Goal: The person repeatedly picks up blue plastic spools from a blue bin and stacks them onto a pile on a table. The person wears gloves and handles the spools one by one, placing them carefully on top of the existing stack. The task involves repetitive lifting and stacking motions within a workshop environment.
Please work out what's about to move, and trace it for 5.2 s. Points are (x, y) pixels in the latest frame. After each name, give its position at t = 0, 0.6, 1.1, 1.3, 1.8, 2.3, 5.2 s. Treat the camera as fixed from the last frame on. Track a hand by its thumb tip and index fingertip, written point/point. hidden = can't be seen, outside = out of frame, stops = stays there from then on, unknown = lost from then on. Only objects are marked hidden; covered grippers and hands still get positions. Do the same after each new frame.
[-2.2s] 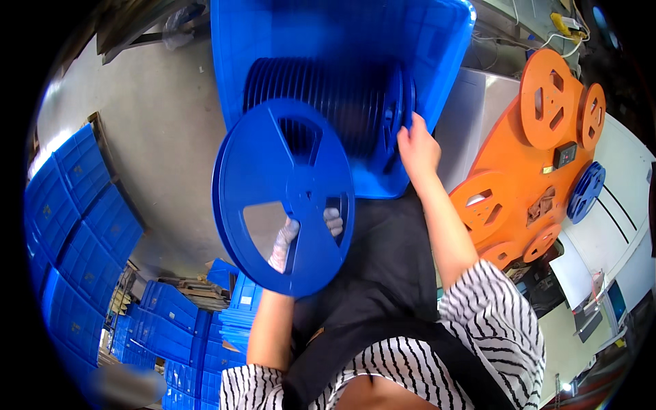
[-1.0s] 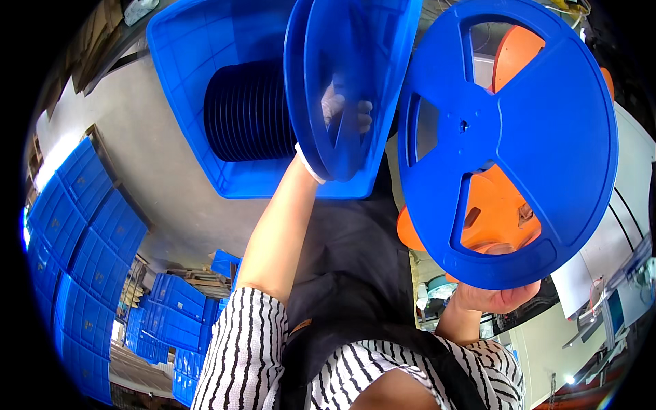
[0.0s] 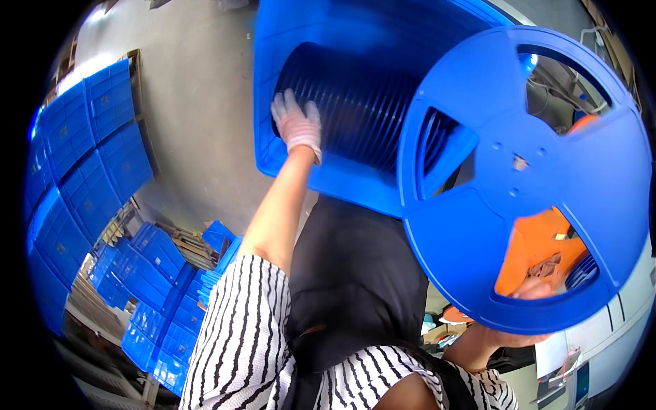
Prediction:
blue plastic spool: (523, 174) (296, 86) (278, 115) (293, 106) (302, 95) hidden hidden
left hand: (314, 103)/(291, 91) (332, 104)/(310, 92) (327, 230)/(315, 207) (332, 245)/(326, 221) (297, 240)/(295, 224) (262, 198)/(262, 182) (581, 315)/(583, 308)
right hand: (539, 320)/(546, 293) (327, 114)/(344, 81) (290, 83)/(292, 52) (291, 114)/(291, 85) (433, 223)/(448, 201) (387, 296)/(395, 286) (544, 406)/(545, 408)

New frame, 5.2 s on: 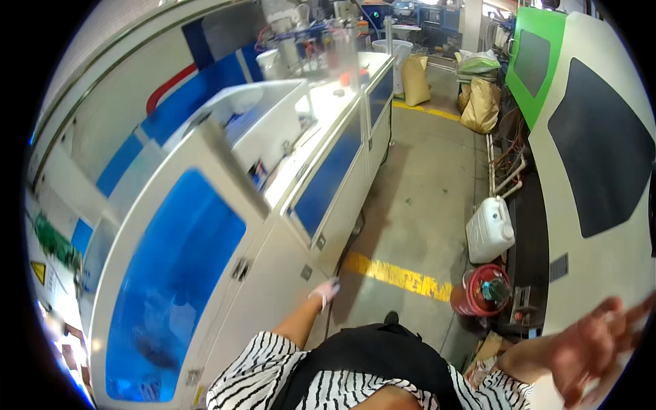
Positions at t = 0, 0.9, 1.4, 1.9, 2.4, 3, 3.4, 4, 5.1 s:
left hand: (345, 287)/(344, 281) (391, 126)/(387, 128) (403, 146)/(402, 148) (430, 97)/(427, 101) (426, 90)/(425, 93) (427, 67)/(425, 71) (434, 56)/(432, 58) (432, 63)/(429, 65) (431, 61)/(431, 63)

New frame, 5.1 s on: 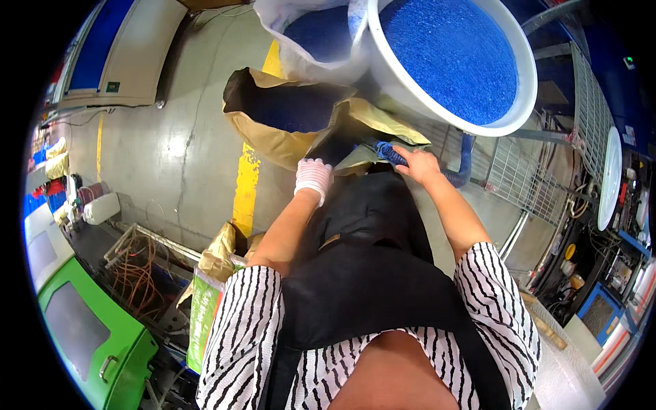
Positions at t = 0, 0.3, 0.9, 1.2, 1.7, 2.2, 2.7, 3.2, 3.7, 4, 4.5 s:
suction hose with blue-taped metal nozzle: (392, 154) (392, 154) (422, 160) (393, 154) (403, 164) (397, 173) (399, 158) (423, 151) (415, 147) (395, 139) (389, 138)
yellowish paper sack: (364, 138) (360, 138) (359, 138) (344, 143) stops
left hand: (324, 174)/(325, 171) (324, 181)/(327, 173) (337, 183)/(340, 172) (334, 191)/(335, 175) (314, 221)/(308, 205) (318, 221)/(312, 208) (316, 223)/(310, 210) (316, 230)/(311, 218) (314, 222)/(309, 210) (311, 228)/(306, 217) (315, 232)/(310, 221)
right hand: (399, 169)/(395, 147) (400, 168)/(396, 146) (434, 173)/(432, 149) (405, 166)/(403, 144) (419, 175)/(409, 151) (419, 184)/(405, 160) (415, 169)/(407, 145) (439, 158)/(436, 133) (427, 158)/(426, 134) (407, 148)/(405, 127) (401, 150)/(398, 128)

